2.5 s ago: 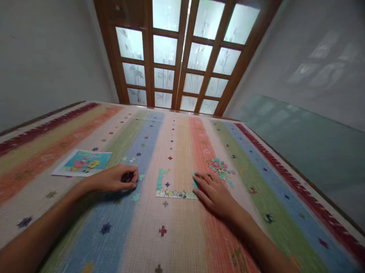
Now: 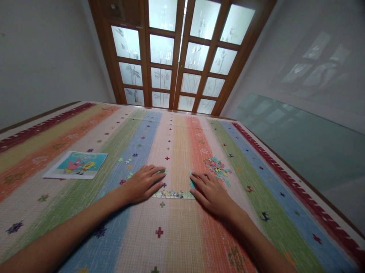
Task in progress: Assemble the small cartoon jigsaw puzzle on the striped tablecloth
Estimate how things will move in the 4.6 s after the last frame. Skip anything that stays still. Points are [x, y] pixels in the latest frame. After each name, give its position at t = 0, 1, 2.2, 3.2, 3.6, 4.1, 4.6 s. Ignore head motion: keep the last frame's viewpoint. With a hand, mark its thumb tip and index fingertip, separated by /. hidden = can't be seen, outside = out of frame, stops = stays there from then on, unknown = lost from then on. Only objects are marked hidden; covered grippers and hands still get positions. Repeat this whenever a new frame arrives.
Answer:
pale green jigsaw piece: [121, 160] [121, 160] [119, 158] [165, 167] [166, 172] [170, 172] [170, 172]
left hand: [163, 184]/[167, 179] [123, 162]/[126, 162] [123, 162]/[122, 161] [165, 171]/[171, 164] [163, 176]/[166, 176] [167, 180]/[171, 176] [168, 181]/[170, 179]

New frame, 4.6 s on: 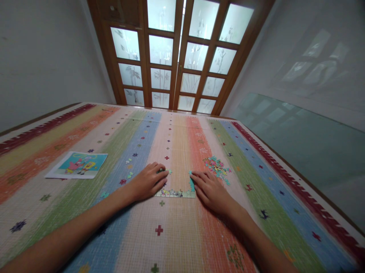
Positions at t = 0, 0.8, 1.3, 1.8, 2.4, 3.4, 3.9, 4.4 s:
turquoise and white jigsaw piece: [129, 160] [129, 159] [128, 159] [135, 157] [172, 170] [173, 173] stops
left hand: [167, 180]/[170, 178] [136, 163]/[145, 159] [128, 161]/[133, 160] [135, 158]/[135, 159] [171, 170]/[170, 171] [166, 179]/[170, 184] [166, 179]/[170, 184] [163, 181]/[169, 183]
right hand: [196, 186]/[188, 178] [196, 185]/[189, 178] [195, 185]/[189, 179] [196, 185]/[190, 179] [195, 185]/[189, 179] [196, 185]/[188, 179] [198, 185]/[188, 179] [179, 189]/[173, 184]

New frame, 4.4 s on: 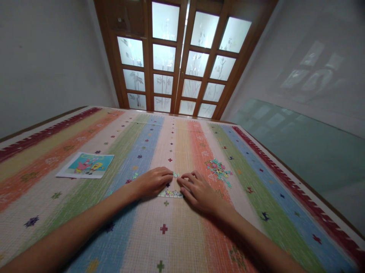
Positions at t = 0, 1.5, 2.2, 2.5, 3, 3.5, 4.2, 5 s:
light turquoise jigsaw piece: hidden [144, 178] [149, 175] [156, 173] [172, 176] [179, 173] stops
left hand: [167, 182]/[173, 184] [143, 179]/[143, 178] [148, 176]/[146, 177] [155, 173]/[155, 174] [171, 178]/[170, 178] [163, 183]/[167, 182] stops
right hand: [182, 189]/[176, 185] [177, 186]/[173, 184] [178, 185]/[172, 182] [179, 182]/[173, 178] [176, 182]/[172, 182] [182, 174]/[179, 174] [179, 174]/[178, 175] [179, 175]/[177, 176]

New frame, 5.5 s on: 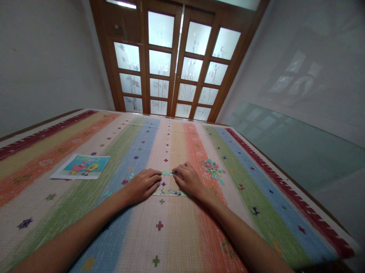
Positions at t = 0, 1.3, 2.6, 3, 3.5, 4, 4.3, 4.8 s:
mint green jigsaw piece: [132, 176] hidden [145, 175] [162, 182] [168, 183] [180, 172] stops
turquoise jigsaw piece: [134, 197] [134, 197] [134, 197] hidden hidden hidden [137, 188] [141, 185]
left hand: [159, 183]/[162, 183] [141, 169]/[147, 168] [145, 173]/[144, 174] [162, 182]/[161, 178] [161, 183]/[162, 179] [139, 201]/[137, 188] [143, 192]/[135, 187] [146, 188]/[138, 186]
right hand: [174, 175]/[171, 174] [184, 174]/[176, 173] [180, 175]/[174, 173] [165, 192]/[161, 181] [170, 186]/[166, 182] [180, 175]/[179, 174] stops

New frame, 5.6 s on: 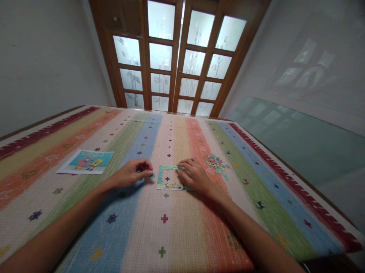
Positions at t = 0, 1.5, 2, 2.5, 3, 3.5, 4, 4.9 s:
turquoise jigsaw piece: [152, 175] [188, 163] [183, 167] [184, 167] hidden hidden hidden hidden
turquoise jigsaw piece: hidden [120, 180] [142, 170] [176, 165] [187, 163] [188, 166] stops
left hand: [153, 173]/[150, 174] [120, 184]/[117, 181] [142, 173]/[139, 174] [174, 168]/[176, 163] [188, 163]/[186, 159] [181, 171]/[185, 173] [181, 172]/[187, 175] [181, 173]/[187, 176]
right hand: [179, 172]/[176, 170] [191, 163]/[186, 162] [187, 169]/[182, 169] [185, 165]/[182, 166] [187, 165]/[182, 162] [189, 169]/[186, 166] [189, 169]/[187, 168] [189, 169]/[187, 169]

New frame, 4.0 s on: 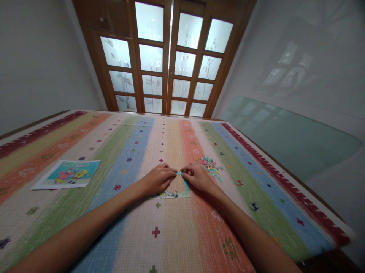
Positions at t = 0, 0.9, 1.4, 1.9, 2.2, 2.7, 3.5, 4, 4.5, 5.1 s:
left hand: [173, 178]/[180, 180] [174, 180]/[180, 182] [173, 180]/[180, 181] [173, 181]/[179, 182] [173, 181]/[180, 182] [174, 180]/[179, 180] [153, 204]/[160, 173] [150, 198]/[153, 172] stops
right hand: [182, 174]/[180, 173] [182, 174]/[181, 174] [183, 174]/[180, 175] [184, 173]/[182, 174] [184, 174]/[182, 176] [184, 177]/[185, 176] [190, 199]/[183, 169] stops

